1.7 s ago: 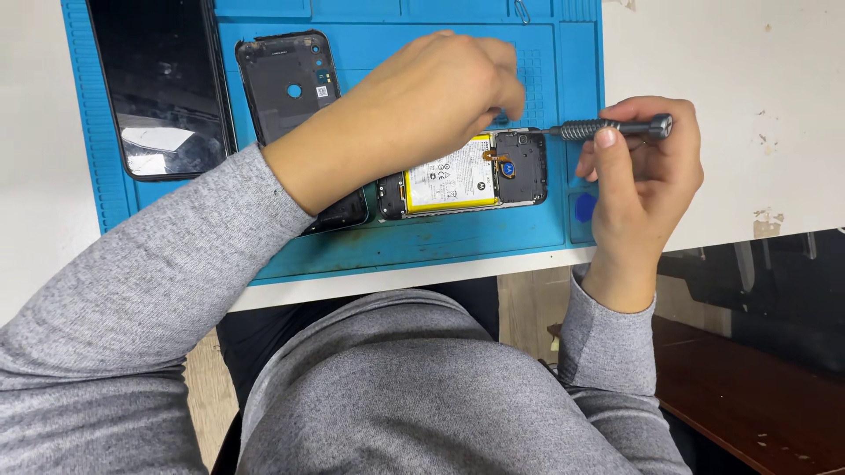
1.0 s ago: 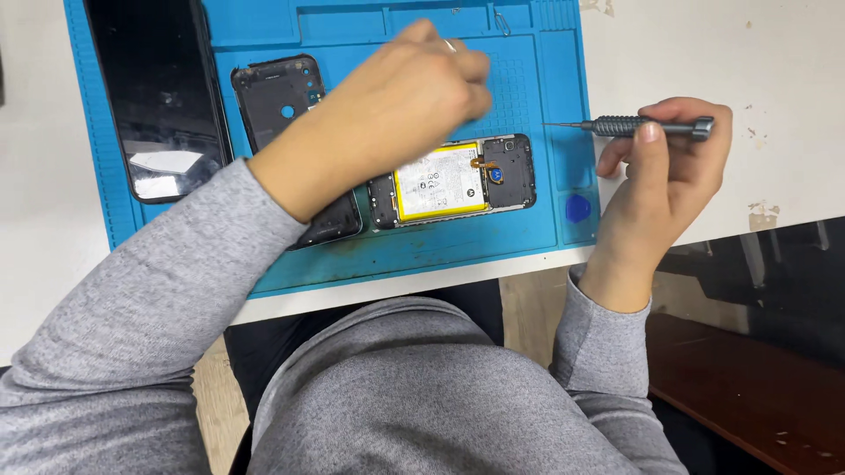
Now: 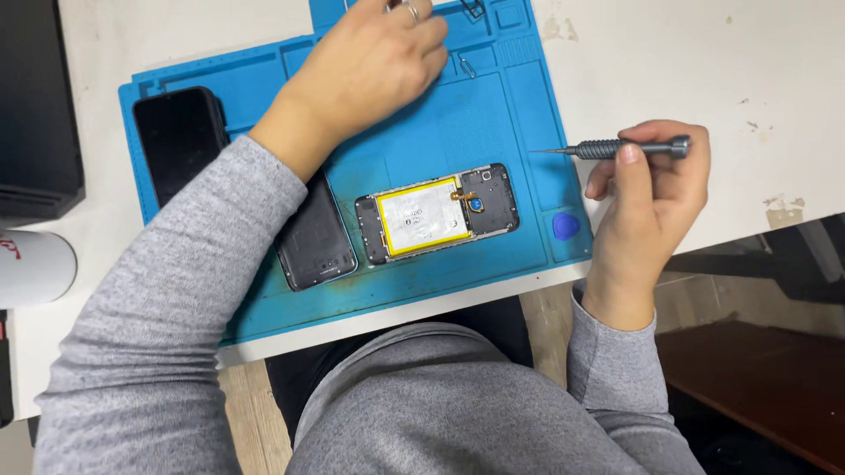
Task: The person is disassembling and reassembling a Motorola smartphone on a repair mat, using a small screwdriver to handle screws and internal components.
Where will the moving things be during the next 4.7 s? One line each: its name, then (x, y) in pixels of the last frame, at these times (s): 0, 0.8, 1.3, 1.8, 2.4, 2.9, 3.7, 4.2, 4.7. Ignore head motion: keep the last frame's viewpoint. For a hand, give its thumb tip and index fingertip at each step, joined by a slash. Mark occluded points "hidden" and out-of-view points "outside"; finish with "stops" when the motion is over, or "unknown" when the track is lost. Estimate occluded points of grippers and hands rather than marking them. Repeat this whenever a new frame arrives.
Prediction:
left hand: (429, 50)/(414, 67) (410, 57)/(406, 39) (415, 65)/(431, 61) (469, 91)/(474, 90) (502, 155)/(498, 153) (500, 162)/(499, 161) (506, 167)/(503, 168) (499, 164)/(503, 165) (492, 172)/(500, 170)

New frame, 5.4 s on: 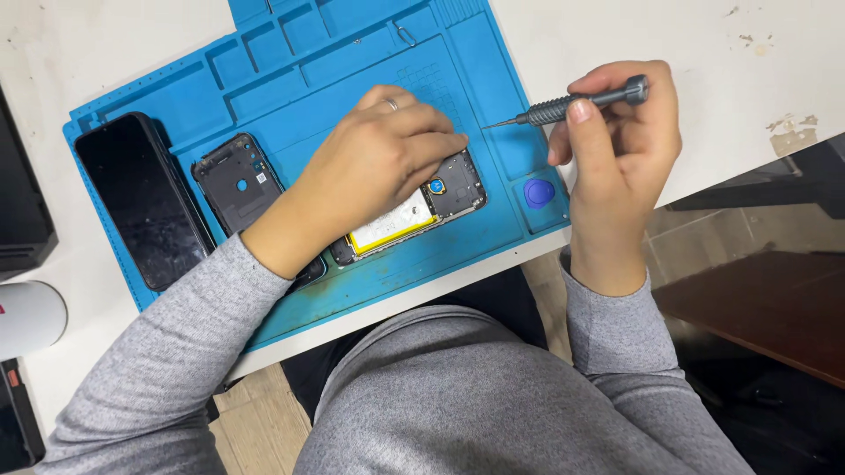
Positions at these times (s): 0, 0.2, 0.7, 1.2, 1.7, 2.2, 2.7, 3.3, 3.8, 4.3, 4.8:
gray metal precision screwdriver: (570, 107) (571, 106) (539, 117) (528, 119) (529, 120) (544, 114) (558, 111) (559, 111) (556, 112) (558, 113) (568, 107)
left hand: (451, 153)/(465, 142) (447, 149)/(465, 145) (447, 137)/(464, 135) (440, 139)/(453, 136) (443, 151)/(448, 153) (444, 150)/(454, 149) (342, 39)/(351, 26) (354, 37)/(339, 50) (364, 23)/(354, 29) (383, 83)/(393, 82) (461, 138)/(454, 146)
right hand: (583, 94)/(585, 95) (582, 96)/(584, 98) (539, 112)/(547, 107) (529, 111)/(533, 107) (531, 112)/(532, 108) (550, 106)/(557, 103) (564, 101)/(571, 101) (569, 98)/(578, 100) (566, 102)/(575, 105) (566, 102)/(573, 102) (576, 99)/(582, 97)

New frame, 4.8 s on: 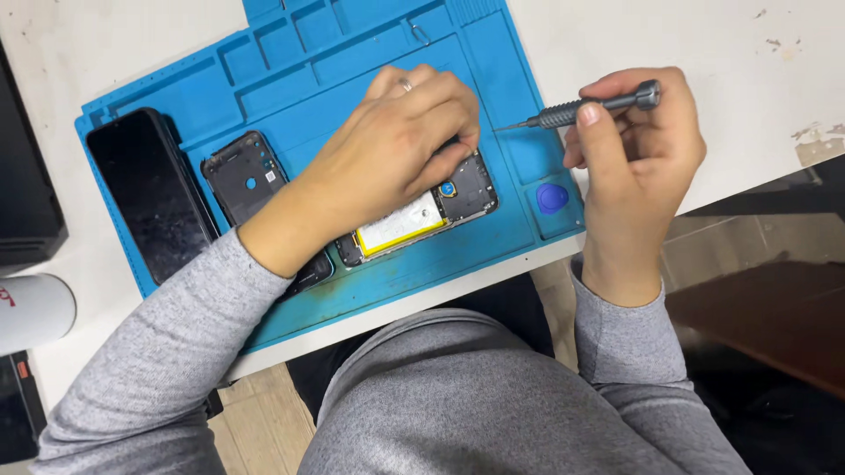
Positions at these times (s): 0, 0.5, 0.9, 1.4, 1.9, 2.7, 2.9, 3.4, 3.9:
gray metal precision screwdriver: (581, 111) (579, 113) (586, 111) (586, 110) (555, 137) stops
left hand: (469, 140)/(463, 148) (490, 141)/(471, 158) (489, 142)/(468, 163) (488, 159)/(477, 164) (441, 157)/(434, 155) (429, 142)/(417, 149) (428, 141)/(417, 151) (428, 141)/(416, 155) (428, 144)/(417, 159)
right hand: (589, 103)/(595, 101) (587, 103)/(594, 100) (595, 99)/(601, 99) (595, 99)/(600, 99) (555, 128)/(558, 126) stops

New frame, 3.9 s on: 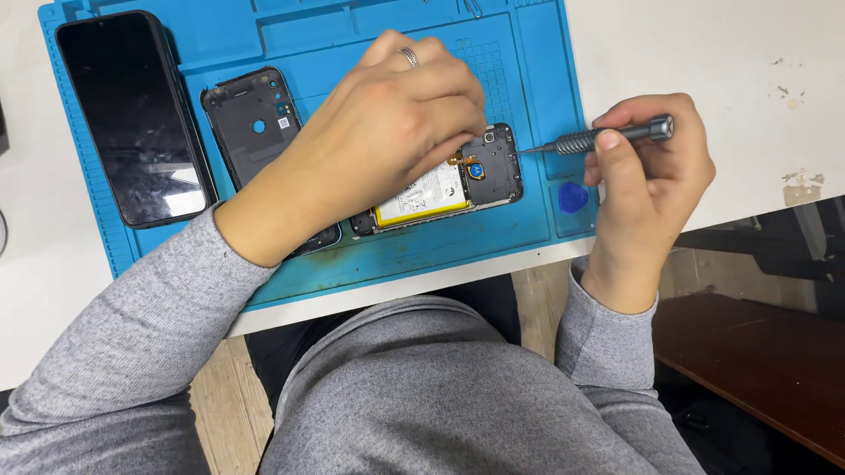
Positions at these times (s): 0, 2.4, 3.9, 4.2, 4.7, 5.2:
gray metal precision screwdriver: (598, 139) (631, 126) (635, 125) (635, 125) (612, 175) (562, 238)
right hand: (608, 127)/(613, 128) (650, 112)/(650, 117) (649, 111)/(650, 118) (648, 110)/(651, 116) (624, 165)/(625, 161) (567, 250)/(582, 233)

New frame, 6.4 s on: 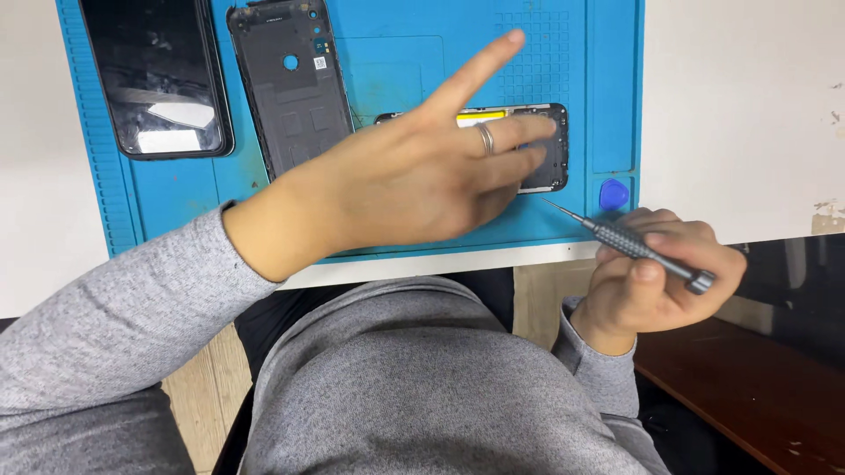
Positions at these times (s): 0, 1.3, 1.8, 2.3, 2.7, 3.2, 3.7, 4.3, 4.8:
gray metal precision screwdriver: (634, 245) (713, 180) (718, 181) (720, 181) (717, 183) (715, 184) (715, 183) (708, 184) (703, 183)
left hand: (529, 174)/(511, 168) outside/(495, 7) (531, 148)/(535, 155) (562, 170)/(565, 184) (560, 176)/(563, 186) (576, 166)/(565, 180) (579, 167)/(561, 179) (580, 192)/(562, 183) (565, 175)/(572, 177)
right hand: (651, 264)/(665, 243) (748, 185)/(737, 184) (756, 184)/(739, 181) (761, 184)/(741, 180) (756, 186)/(738, 182) (755, 188)/(736, 182) (752, 186)/(735, 182) (748, 187)/(727, 181) (741, 184)/(723, 180)

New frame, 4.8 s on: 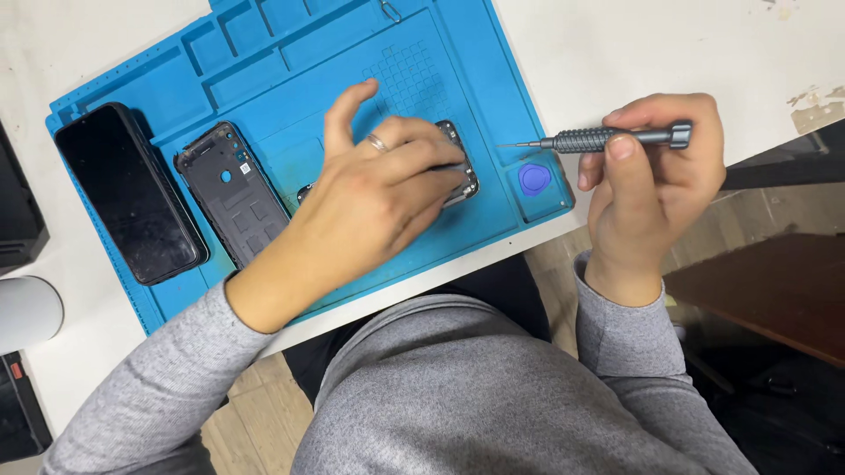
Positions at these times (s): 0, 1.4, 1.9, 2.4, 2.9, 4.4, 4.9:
gray metal precision screwdriver: (598, 140) (584, 137) (599, 134) (590, 134) (579, 128) (479, 72) (469, 74)
left hand: (456, 184)/(463, 183) (183, 172)/(155, 126) (326, 9)/(344, 21) (365, 15)/(401, 1) (324, 66)/(328, 54) (375, 242)/(353, 177) (379, 246)/(355, 175)
right hand: (623, 132)/(626, 127) (606, 123)/(608, 123) (621, 127)/(622, 122) (608, 124)/(612, 121) (597, 116)/(602, 114) (473, 58)/(489, 55) (433, 66)/(449, 67)

